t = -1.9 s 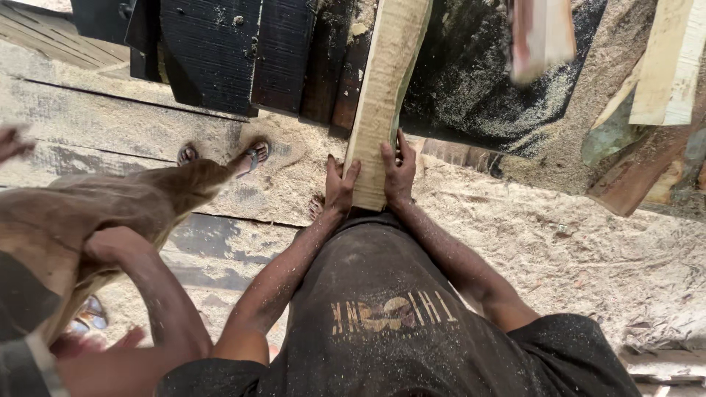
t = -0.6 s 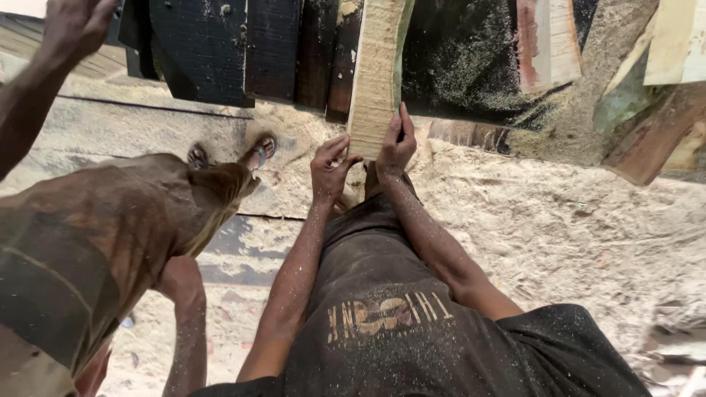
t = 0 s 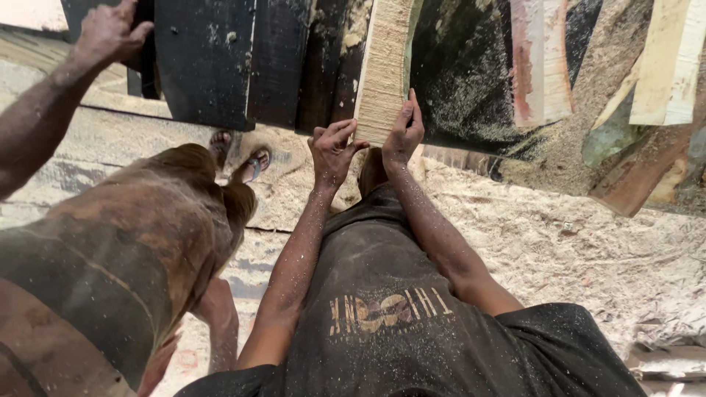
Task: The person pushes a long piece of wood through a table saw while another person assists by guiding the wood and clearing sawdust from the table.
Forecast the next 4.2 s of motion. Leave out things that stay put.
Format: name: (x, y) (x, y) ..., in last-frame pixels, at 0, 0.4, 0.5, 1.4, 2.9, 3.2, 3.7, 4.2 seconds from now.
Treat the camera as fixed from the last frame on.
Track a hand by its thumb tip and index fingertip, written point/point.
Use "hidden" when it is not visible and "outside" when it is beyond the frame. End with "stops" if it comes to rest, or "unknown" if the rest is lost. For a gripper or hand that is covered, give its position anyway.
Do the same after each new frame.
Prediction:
pale yellow plank with green bark edge: (386, 68) (388, 52) (388, 43) (372, 43) stops
reddish-pink streaked plank: (541, 62) (541, 62) (541, 62) (471, 91) (345, 66) (352, 61) (362, 92) (374, 64)
left hand: (368, 145)/(355, 122) (370, 107)/(358, 90) (371, 92)/(359, 74) (408, 171)/(400, 160) (326, 116)/(319, 118) (339, 110)/(335, 138) (344, 153)/(338, 140) (355, 131)/(351, 116)
right hand: (409, 103)/(412, 91) (421, 71)/(421, 59) (422, 54)/(423, 43) (446, 109)/(498, 86) (322, 84)/(370, 51) (330, 67)/(383, 37) (384, 123)/(380, 110) (399, 97)/(390, 93)

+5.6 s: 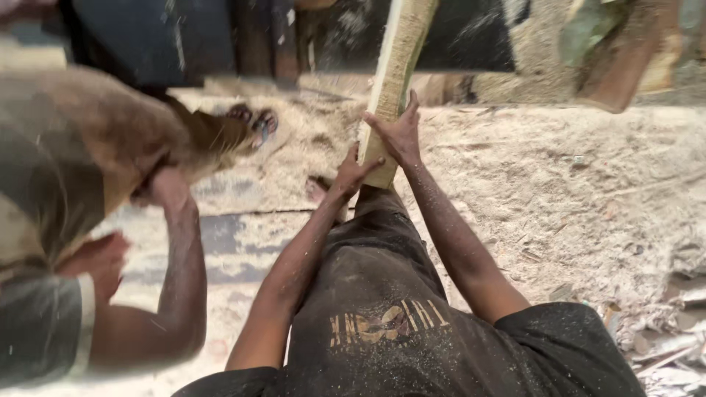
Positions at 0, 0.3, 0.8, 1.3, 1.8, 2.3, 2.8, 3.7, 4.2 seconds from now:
pale yellow plank with green bark edge: (396, 83) (362, 121) (339, 128) (328, 124) (326, 97) (327, 72) (311, 41) (320, 64) (329, 38)
left hand: (386, 159)/(356, 139) (351, 212)/(334, 190) (336, 223)/(318, 212) (328, 210)/(309, 188) (315, 177)/(306, 164) (314, 160)/(303, 154) (303, 106)/(287, 105) (316, 164)/(306, 142) (320, 129)/(309, 105)
right hand: (364, 116)/(410, 87) (328, 174)/(373, 132) (312, 206)/(350, 159) (306, 198)/(339, 148) (304, 149)/(338, 111) (302, 133)/(341, 98) (291, 83)/(329, 46) (345, 118)/(344, 101) (357, 79)/(352, 67)

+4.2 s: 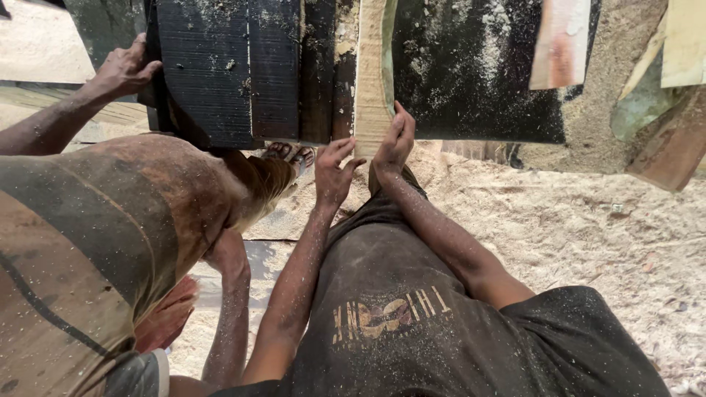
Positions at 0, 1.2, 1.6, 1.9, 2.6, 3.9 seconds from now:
pale yellow plank with green bark edge: (375, 77) (324, 34) stops
reddish-pink streaked plank: (560, 44) outside (392, 90) (372, 147) (317, 137) (309, 108)
left hand: (364, 161)/(355, 139) (363, 186)/(358, 177) (379, 159)/(374, 143) (361, 224)/(353, 202) (315, 201)/(312, 188) (312, 157)/(300, 166)
right hand: (402, 116)/(397, 105) (475, 37)/(520, 13) (382, 167)/(385, 153) (346, 177)/(384, 151) (306, 152)/(339, 128) (307, 105)/(334, 83)

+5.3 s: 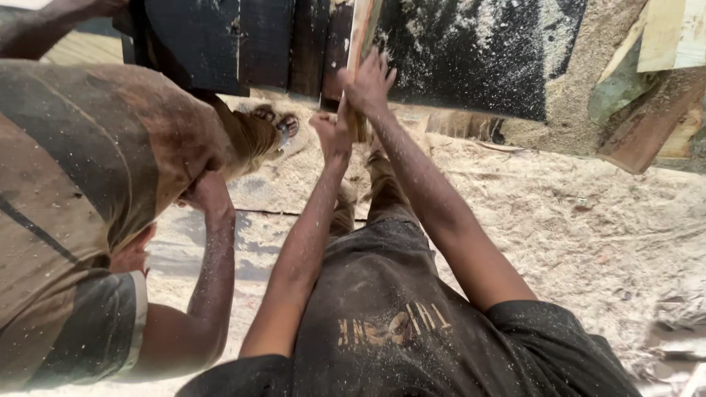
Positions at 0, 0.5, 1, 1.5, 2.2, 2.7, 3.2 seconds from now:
pale yellow plank with green bark edge: (601, 58) (601, 58) (601, 58) (601, 58) (601, 58) (558, 86) (433, 147)
reddish-pink streaked plank: (360, 57) (361, 46) (374, 54) (381, 41) outside (369, 16) hidden
left hand: (344, 102)/(331, 114) (352, 89)/(337, 107) (363, 128)/(358, 113) (370, 108)/(368, 88) (371, 50)/(353, 27) (424, 164)/(421, 157) (385, 189)/(373, 177)
right hand: (344, 74)/(379, 47) (346, 55)/(384, 29) (384, 96)/(385, 82) (398, 76)/(393, 67) (413, 25)/(434, 7) (480, 107)/(541, 94) (385, 152)/(415, 134)

